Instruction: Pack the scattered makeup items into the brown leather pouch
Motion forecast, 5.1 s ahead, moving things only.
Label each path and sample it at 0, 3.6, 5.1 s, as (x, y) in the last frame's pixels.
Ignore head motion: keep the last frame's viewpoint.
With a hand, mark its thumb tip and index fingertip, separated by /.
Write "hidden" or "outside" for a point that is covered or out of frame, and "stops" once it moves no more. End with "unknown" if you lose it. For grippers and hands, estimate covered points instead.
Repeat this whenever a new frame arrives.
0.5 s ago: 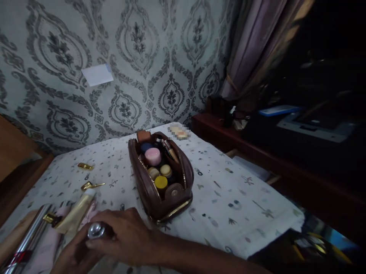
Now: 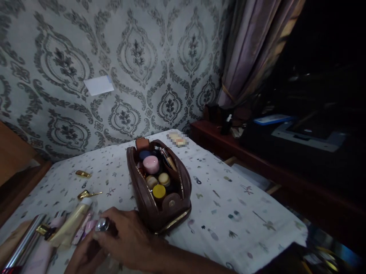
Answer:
white bottle with silver cap: (103, 227) (125, 239) (160, 171)
left hand: (109, 245)/(110, 227) (123, 255)/(134, 234) (160, 231)/(171, 213)
right hand: (96, 235)/(96, 223) outside/(147, 240) (159, 157)/(161, 156)

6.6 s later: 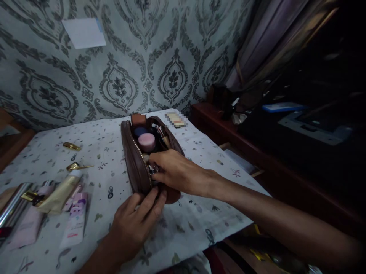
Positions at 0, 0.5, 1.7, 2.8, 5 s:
white bottle with silver cap: (154, 173) (154, 172) (162, 175) (167, 174) (164, 168)
left hand: (150, 207)/(164, 194) (149, 206)/(162, 193) (150, 204)/(161, 191) (149, 207)/(161, 192) (94, 223)/(107, 208)
right hand: (154, 174)/(156, 174) (155, 176)/(150, 172) (163, 168)/(158, 169) (167, 165)/(163, 169) unknown

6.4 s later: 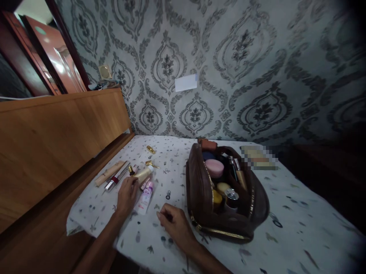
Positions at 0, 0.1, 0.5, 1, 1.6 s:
small brown bottle with gold cap and label: (131, 170) (131, 170) (130, 170) (142, 172) (164, 193)
left hand: (137, 182)/(138, 180) (132, 178)/(130, 172) (132, 167)/(130, 167) (138, 166)/(137, 167) (161, 180)/(165, 179)
right hand: (158, 214)/(163, 222) (159, 214)/(163, 222) (158, 214)/(164, 223) (162, 204)/(160, 205) (166, 198)/(164, 206)

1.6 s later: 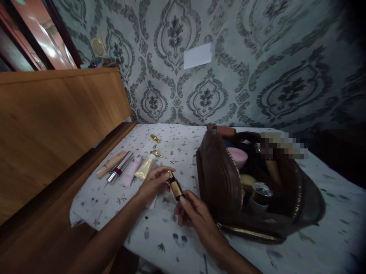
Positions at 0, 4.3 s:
left hand: (171, 173)/(174, 171) (256, 190)/(261, 192)
right hand: (179, 194)/(175, 202) (167, 216)/(168, 221)

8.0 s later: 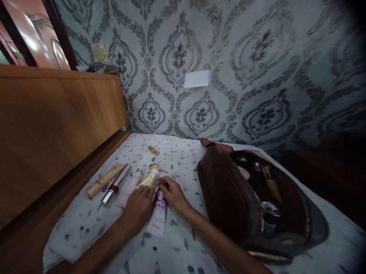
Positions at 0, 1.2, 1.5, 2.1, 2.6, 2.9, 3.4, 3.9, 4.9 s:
shiny gold bottle: (153, 151) (153, 148) (158, 145) (329, 204) (302, 229) (267, 206) (287, 206) hidden (348, 209)
left hand: (149, 198)/(157, 190) (152, 199)/(157, 190) (148, 197)/(152, 194) (188, 213)/(194, 206) (271, 237)/(259, 206) (250, 215)/(241, 204) (254, 215)/(244, 199) (259, 220)/(278, 211) (256, 221)/(273, 218)
right hand: (161, 185)/(157, 180) (153, 146)/(155, 146) (159, 142)/(160, 140) outside/(360, 180) (364, 222)/(339, 216) (318, 195)/(290, 188) (347, 191)/(313, 181) unknown

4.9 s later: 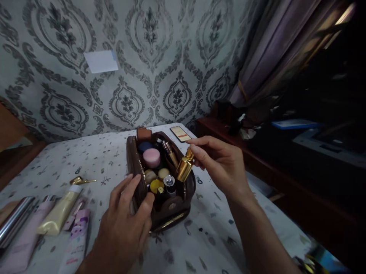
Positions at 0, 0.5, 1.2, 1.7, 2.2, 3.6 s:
shiny gold bottle: (186, 164) (189, 165) (166, 167) (157, 174) hidden hidden
left hand: (142, 204)/(152, 195) (158, 216)/(173, 214) (154, 216)/(171, 216) (156, 217)/(172, 216) stops
right hand: (189, 145)/(186, 146) (197, 149)/(194, 147) (168, 165)/(161, 155) (157, 176)/(161, 184) (159, 183)/(159, 191) (156, 188)/(155, 193)

